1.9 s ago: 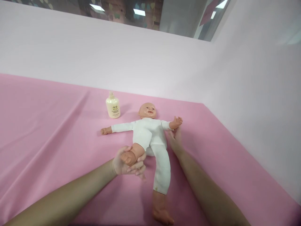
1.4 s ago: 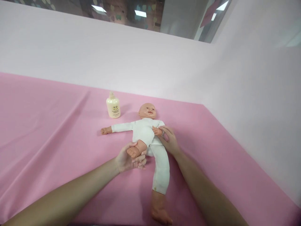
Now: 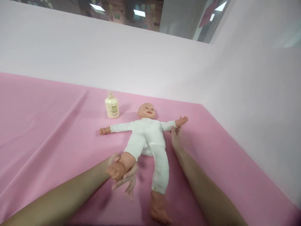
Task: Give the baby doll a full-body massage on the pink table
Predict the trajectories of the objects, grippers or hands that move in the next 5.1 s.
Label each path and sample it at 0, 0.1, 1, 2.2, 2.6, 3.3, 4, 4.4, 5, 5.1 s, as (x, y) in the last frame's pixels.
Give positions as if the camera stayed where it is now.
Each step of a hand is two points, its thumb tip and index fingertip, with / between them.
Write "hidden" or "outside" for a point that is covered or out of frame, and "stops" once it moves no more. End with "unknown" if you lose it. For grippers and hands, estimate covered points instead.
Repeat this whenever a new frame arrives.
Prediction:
right hand: (171, 126)/(179, 118) (165, 128)/(169, 121) (170, 126)/(172, 120) (174, 125)/(180, 120) (162, 131)/(164, 124) (162, 131)/(164, 124) (176, 126)/(176, 124) (176, 126)/(176, 123) (160, 133)/(161, 126) (159, 134)/(159, 128)

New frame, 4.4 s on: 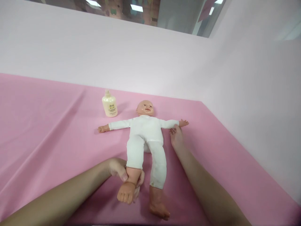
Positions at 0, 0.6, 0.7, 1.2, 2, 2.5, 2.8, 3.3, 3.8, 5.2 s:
left hand: (124, 180)/(134, 186) (131, 152)/(136, 165) (131, 151)/(136, 165) (125, 165)/(132, 177) (117, 196)/(133, 196) (127, 150)/(130, 165) (131, 147)/(133, 162) (132, 150)/(135, 164) (132, 163)/(137, 172) (133, 146)/(137, 160)
right hand: (175, 123)/(175, 120) (159, 131)/(160, 124) (158, 132)/(158, 125) (162, 128)/(164, 121) (174, 123)/(177, 119) (167, 124)/(171, 119) (161, 130)/(163, 123) (158, 131)/(158, 124) (162, 128)/(164, 121) (159, 131)/(159, 124)

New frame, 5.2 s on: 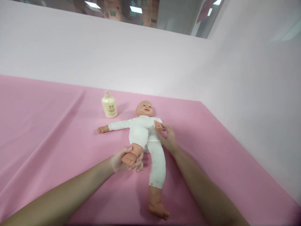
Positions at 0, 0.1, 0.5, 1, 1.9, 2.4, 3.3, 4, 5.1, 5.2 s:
left hand: (132, 146)/(136, 160) (132, 148)/(136, 161) (133, 157)/(138, 167) (133, 161)/(137, 170) (132, 162)/(137, 170) (132, 158)/(138, 168) (133, 162)/(137, 169) (132, 162)/(137, 170) (130, 154)/(135, 167) (130, 155)/(135, 167)

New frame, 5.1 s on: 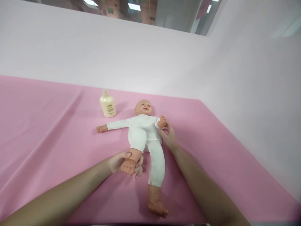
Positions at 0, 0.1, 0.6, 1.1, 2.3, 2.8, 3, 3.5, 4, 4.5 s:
left hand: (129, 153)/(134, 166) (129, 154)/(134, 166) (129, 159)/(135, 169) (124, 193)/(136, 190) (129, 150)/(133, 164) (124, 170)/(132, 178) (123, 180)/(132, 186) (122, 182)/(132, 187) (123, 168)/(130, 178) (124, 171)/(133, 179)
right hand: (158, 128)/(160, 121) (158, 128)/(160, 121) (159, 127)/(161, 120) (171, 122)/(174, 118) (157, 130)/(158, 122) (168, 123)/(175, 114) unknown

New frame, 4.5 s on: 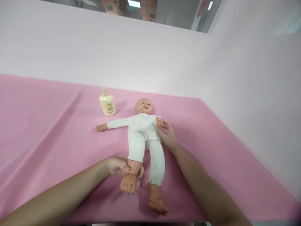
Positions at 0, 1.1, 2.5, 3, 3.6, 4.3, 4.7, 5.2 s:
left hand: (124, 170)/(133, 178) (124, 183)/(135, 187) (127, 185)/(138, 185) (127, 184)/(138, 186) (129, 184)/(138, 186) (129, 179)/(138, 183) (132, 143)/(135, 157) (124, 189)/(135, 190)
right hand: (158, 128)/(159, 120) (168, 122)/(172, 115) (159, 126)/(161, 120) (159, 126)/(161, 119) (160, 125)/(162, 118) (159, 126)/(161, 118) (157, 130)/(155, 122) (168, 121)/(174, 114)

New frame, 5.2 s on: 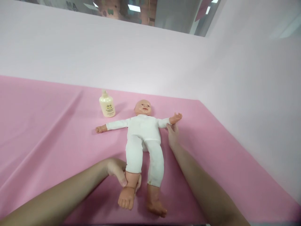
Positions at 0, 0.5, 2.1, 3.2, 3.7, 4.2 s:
left hand: (122, 189)/(134, 191) (119, 161)/(127, 172) unknown
right hand: (167, 123)/(173, 115) (170, 122)/(179, 115) (167, 122)/(173, 113) (172, 122)/(178, 118) (162, 125)/(165, 116) (157, 128)/(157, 121)

